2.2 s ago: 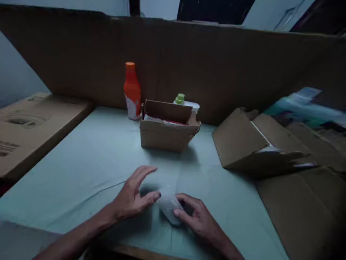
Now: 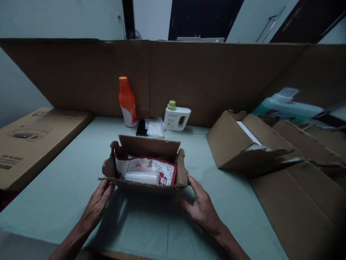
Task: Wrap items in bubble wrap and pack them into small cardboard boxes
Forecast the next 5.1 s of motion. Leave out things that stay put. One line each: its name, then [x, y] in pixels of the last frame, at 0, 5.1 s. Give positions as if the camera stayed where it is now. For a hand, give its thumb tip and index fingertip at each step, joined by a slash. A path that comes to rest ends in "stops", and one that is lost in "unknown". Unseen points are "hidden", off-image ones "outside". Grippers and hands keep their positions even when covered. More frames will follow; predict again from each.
small open cardboard box with red and white pouch: [146, 170] [257, 188]

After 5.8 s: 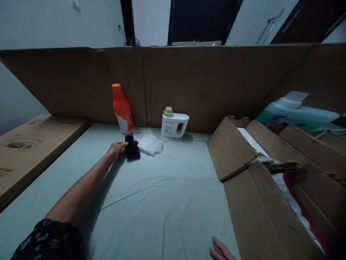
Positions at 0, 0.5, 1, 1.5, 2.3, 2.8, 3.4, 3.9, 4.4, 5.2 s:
black smartphone: [131, 147] [131, 147] [126, 145] [128, 145] [128, 145] [128, 145] [129, 149] [137, 140] [136, 139] [136, 136]
left hand: [127, 138]/[126, 139] [126, 141]/[127, 142] [121, 143]/[122, 142] [122, 140]/[123, 140] [123, 140]/[123, 141] stops

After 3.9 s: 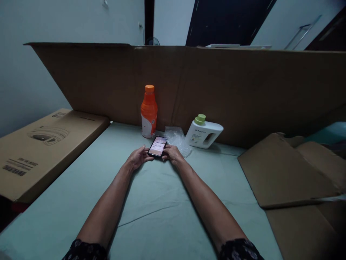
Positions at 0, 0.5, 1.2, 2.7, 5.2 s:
bubble-wrapped bundle: hidden hidden hidden outside [233, 259]
left hand: [146, 145]/[150, 150] [147, 147]/[150, 149] [149, 147]/[150, 150] outside/[208, 255] outside/[226, 235]

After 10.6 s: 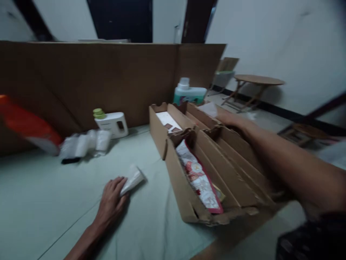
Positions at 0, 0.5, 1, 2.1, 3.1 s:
rolled piece of bubble wrap: [132, 180] [125, 180] [52, 196] [79, 136] [72, 133]
bubble wrap sheet: hidden [154, 78] [72, 129] [91, 137] [91, 137]
left hand: [125, 193]/[128, 181] [118, 190]/[124, 180] [36, 210]/[50, 201] [100, 136]/[97, 130] outside/[95, 242]

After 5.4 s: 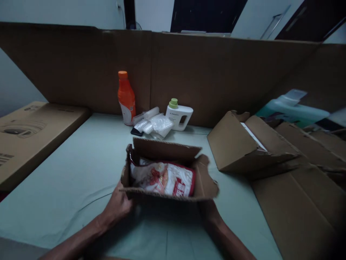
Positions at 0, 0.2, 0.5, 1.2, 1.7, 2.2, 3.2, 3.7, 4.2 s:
small open cardboard box with red and white pouch: [167, 177] [142, 148] [142, 152] [142, 150] [137, 152] [137, 152] [137, 152] [137, 152] [150, 142]
bubble wrap sheet: [161, 125] [161, 125] [163, 120] [196, 124] [175, 203] [190, 217] [154, 205] [150, 200] [150, 200]
left hand: [137, 185]/[135, 177] [128, 165]/[121, 159] [128, 168]/[123, 166] [126, 167]/[123, 161] outside/[142, 232] outside [135, 205]/[138, 195] [115, 183]/[108, 170] [133, 158]/[132, 145]

